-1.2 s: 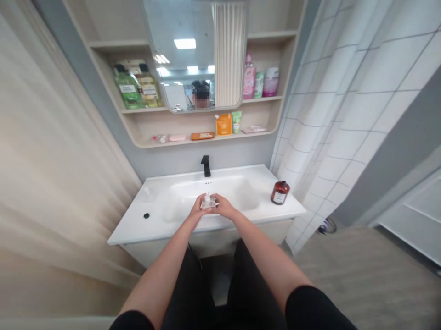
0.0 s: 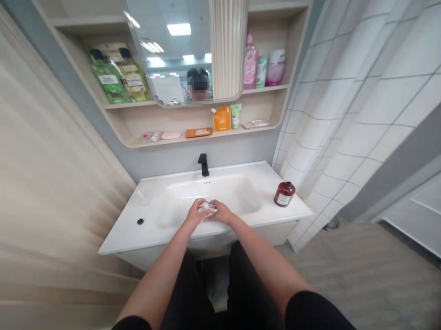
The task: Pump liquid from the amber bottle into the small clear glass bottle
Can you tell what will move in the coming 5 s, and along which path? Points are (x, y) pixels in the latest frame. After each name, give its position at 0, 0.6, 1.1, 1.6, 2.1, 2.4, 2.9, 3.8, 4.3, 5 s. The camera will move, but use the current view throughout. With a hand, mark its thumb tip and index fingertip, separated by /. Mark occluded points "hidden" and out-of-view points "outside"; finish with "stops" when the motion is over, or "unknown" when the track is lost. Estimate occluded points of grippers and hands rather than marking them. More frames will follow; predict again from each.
white pump top: (205, 206) (206, 206) (205, 207) (205, 206) (203, 205) (202, 196) (200, 196) (128, 230) (123, 229) hidden
left hand: (211, 212)/(205, 205) (211, 213)/(205, 207) (211, 213)/(204, 207) (210, 213)/(206, 203) (209, 207)/(204, 205) (205, 201)/(204, 200) (204, 200)/(203, 199) (135, 223)/(131, 225) (128, 227)/(124, 230) (206, 219)/(205, 201)

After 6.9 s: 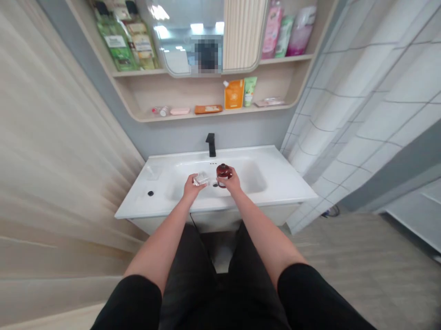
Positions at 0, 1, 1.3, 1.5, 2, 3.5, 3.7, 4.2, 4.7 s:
amber bottle with white label: (223, 174) (214, 184) stops
left hand: (207, 185)/(199, 175) (201, 186)/(195, 174) (200, 186)/(196, 173) (198, 186)/(197, 173) (197, 187)/(200, 173) stops
right hand: (217, 178)/(224, 168) (211, 193)/(212, 181) stops

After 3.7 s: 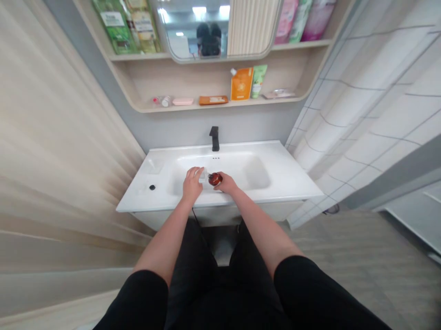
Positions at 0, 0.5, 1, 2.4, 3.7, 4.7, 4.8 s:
left hand: (198, 183)/(205, 168) (197, 183)/(205, 168) (197, 182)/(205, 168) (198, 180)/(207, 166) (199, 176)/(211, 164) (200, 171)/(213, 163) (201, 171)/(213, 163)

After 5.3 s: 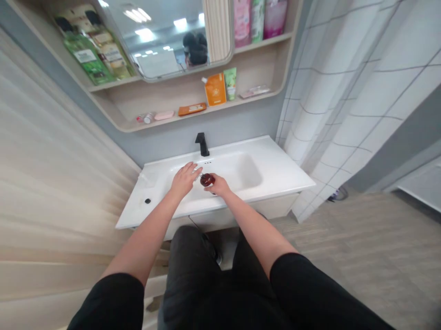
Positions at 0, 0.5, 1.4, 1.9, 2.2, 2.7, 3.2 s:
amber bottle with white label: (207, 181) (208, 181) (209, 180) (208, 179) (208, 180) (209, 181) (237, 170)
small clear glass bottle: (196, 173) (196, 171) (199, 168) (200, 168) (195, 172) (190, 185) (190, 186)
left hand: (190, 177)/(202, 169) (191, 176)/(203, 169) (194, 174)/(206, 168) (195, 175)/(206, 168) (191, 175)/(201, 166) (196, 188)/(186, 182) (197, 190)/(187, 183)
right hand: (204, 190)/(207, 176) (204, 189)/(207, 176) (204, 188)/(208, 175) (204, 188)/(208, 175) (204, 188)/(207, 175) (204, 187)/(208, 176) (230, 173)/(237, 162)

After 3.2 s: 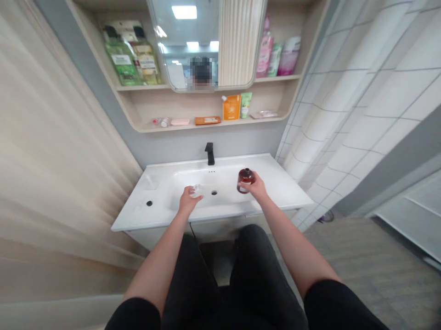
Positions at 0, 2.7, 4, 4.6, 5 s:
amber bottle with white label: (245, 181) (283, 179) stops
small clear glass bottle: (196, 192) (212, 194) stops
white pump top: hidden (138, 196) (209, 189) stops
left hand: (202, 196)/(193, 188) (148, 193)/(140, 192) (208, 194)/(215, 187) (209, 196)/(216, 186) (210, 192)/(209, 190)
right hand: (239, 183)/(245, 173) (209, 202)/(213, 192) (208, 203)/(209, 190) stops

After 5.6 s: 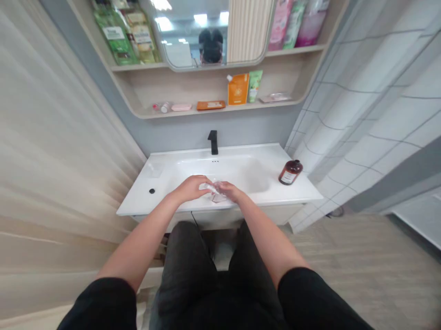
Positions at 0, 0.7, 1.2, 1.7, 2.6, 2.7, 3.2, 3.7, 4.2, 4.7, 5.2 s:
amber bottle with white label: (290, 172) (290, 172) (290, 172) (290, 172) (238, 200) (230, 203) (223, 218) (224, 228) (225, 225) (287, 176) (290, 168)
small clear glass bottle: (216, 194) (141, 179) stops
white pump top: (205, 187) (136, 173) stops
small black bottle cap: (152, 191) (152, 191) (152, 191) (152, 191) (231, 183) (227, 193) (222, 209) (221, 215) (222, 211) (295, 167) (297, 159)
left hand: (212, 191)/(214, 187) (141, 176)/(134, 176) (153, 187)/(147, 188) (156, 190)/(150, 188) (233, 187)/(230, 182) (231, 194)/(229, 189) (215, 207)/(220, 199) (222, 219)/(220, 199) (223, 215)/(221, 199) (186, 192)/(183, 187) (187, 191)/(183, 190)
right hand: (218, 187)/(212, 189) (214, 185)/(211, 184) (221, 181)/(220, 178) (283, 178)/(313, 168) (229, 206)/(235, 187) (222, 214)/(227, 192) (213, 229)/(221, 204) (215, 238)/(221, 210) (216, 238)/(221, 211) (277, 177)/(291, 171) (293, 171)/(307, 168)

